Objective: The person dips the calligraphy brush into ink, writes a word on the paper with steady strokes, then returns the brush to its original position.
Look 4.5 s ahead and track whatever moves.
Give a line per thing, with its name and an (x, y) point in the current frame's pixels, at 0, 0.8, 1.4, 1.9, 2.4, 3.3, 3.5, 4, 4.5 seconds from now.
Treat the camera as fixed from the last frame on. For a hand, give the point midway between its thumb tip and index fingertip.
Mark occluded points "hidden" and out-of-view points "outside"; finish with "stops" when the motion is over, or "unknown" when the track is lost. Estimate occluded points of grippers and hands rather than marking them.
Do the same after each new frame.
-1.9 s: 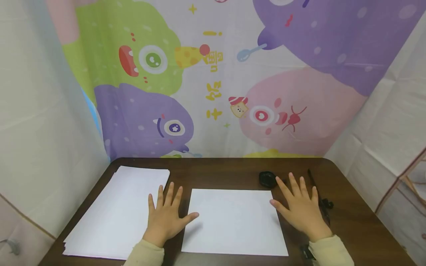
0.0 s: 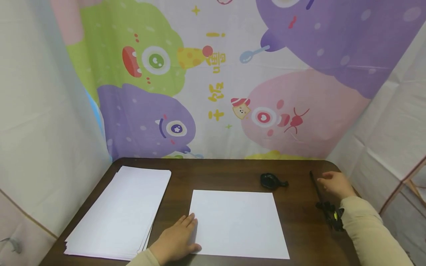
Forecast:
dark calligraphy brush: (322, 199) (322, 199) (322, 198) (322, 195) (323, 185) (322, 166) (321, 163) (318, 148) (312, 144)
right hand: (314, 175) (314, 188) (312, 190) (313, 188) (314, 179) (311, 161) (311, 157) (309, 147) (304, 143)

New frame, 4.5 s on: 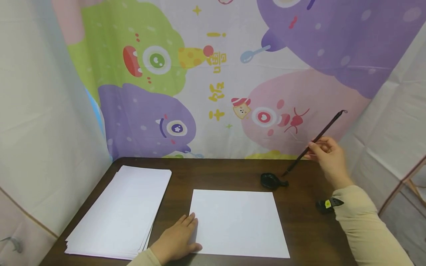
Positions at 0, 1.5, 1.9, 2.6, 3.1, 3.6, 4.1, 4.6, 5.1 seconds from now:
dark calligraphy brush: (312, 144) (295, 160) (294, 161) (294, 160) (296, 157) (297, 152) (289, 146) (274, 149) (255, 155)
right hand: (304, 143) (287, 161) (286, 161) (286, 158) (289, 154) (289, 149) (280, 147) (266, 150) (248, 157)

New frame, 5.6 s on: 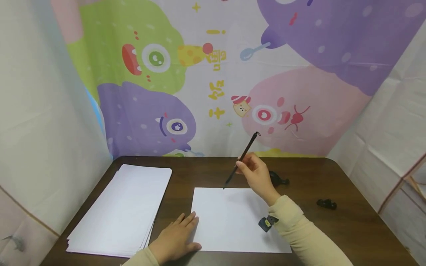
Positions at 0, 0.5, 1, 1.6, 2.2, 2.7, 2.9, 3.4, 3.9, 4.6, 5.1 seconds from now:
dark calligraphy brush: (240, 160) (226, 167) (213, 174) (207, 175) (207, 177) (207, 180) (206, 181) (205, 184) (203, 188) (201, 193) (203, 192)
right hand: (235, 162) (220, 167) (208, 173) (203, 174) (203, 176) (203, 178) (202, 180) (201, 182) (200, 186) (197, 192) (200, 191)

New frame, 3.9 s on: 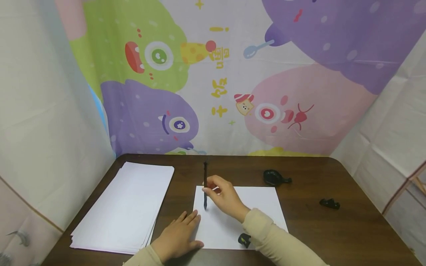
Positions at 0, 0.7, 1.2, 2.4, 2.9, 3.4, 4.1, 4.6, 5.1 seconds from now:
dark calligraphy brush: (205, 186) (203, 192) (206, 190) (214, 173) (213, 176) (214, 178) (215, 181) (216, 185) (218, 187)
right hand: (202, 185) (200, 191) (202, 190) (210, 173) (209, 176) (210, 178) (211, 180) (212, 184) (213, 187)

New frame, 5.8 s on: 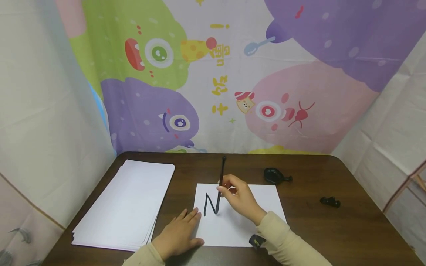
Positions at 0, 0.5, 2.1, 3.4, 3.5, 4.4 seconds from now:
dark calligraphy brush: (220, 185) (221, 182) (220, 175) (221, 168) (221, 167) (225, 172)
right hand: (216, 184) (217, 182) (216, 173) (216, 166) (217, 166) (220, 171)

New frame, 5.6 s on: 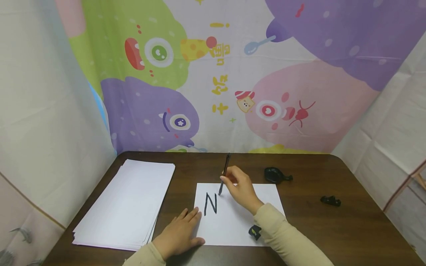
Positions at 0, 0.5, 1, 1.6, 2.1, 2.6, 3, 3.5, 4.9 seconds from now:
dark calligraphy brush: (224, 174) (224, 176) (223, 178) (225, 179) (225, 182) (226, 185) (227, 186) (229, 184) (230, 179)
right hand: (219, 174) (219, 176) (220, 178) (220, 180) (221, 183) (221, 185) (222, 187) (225, 185) (225, 178)

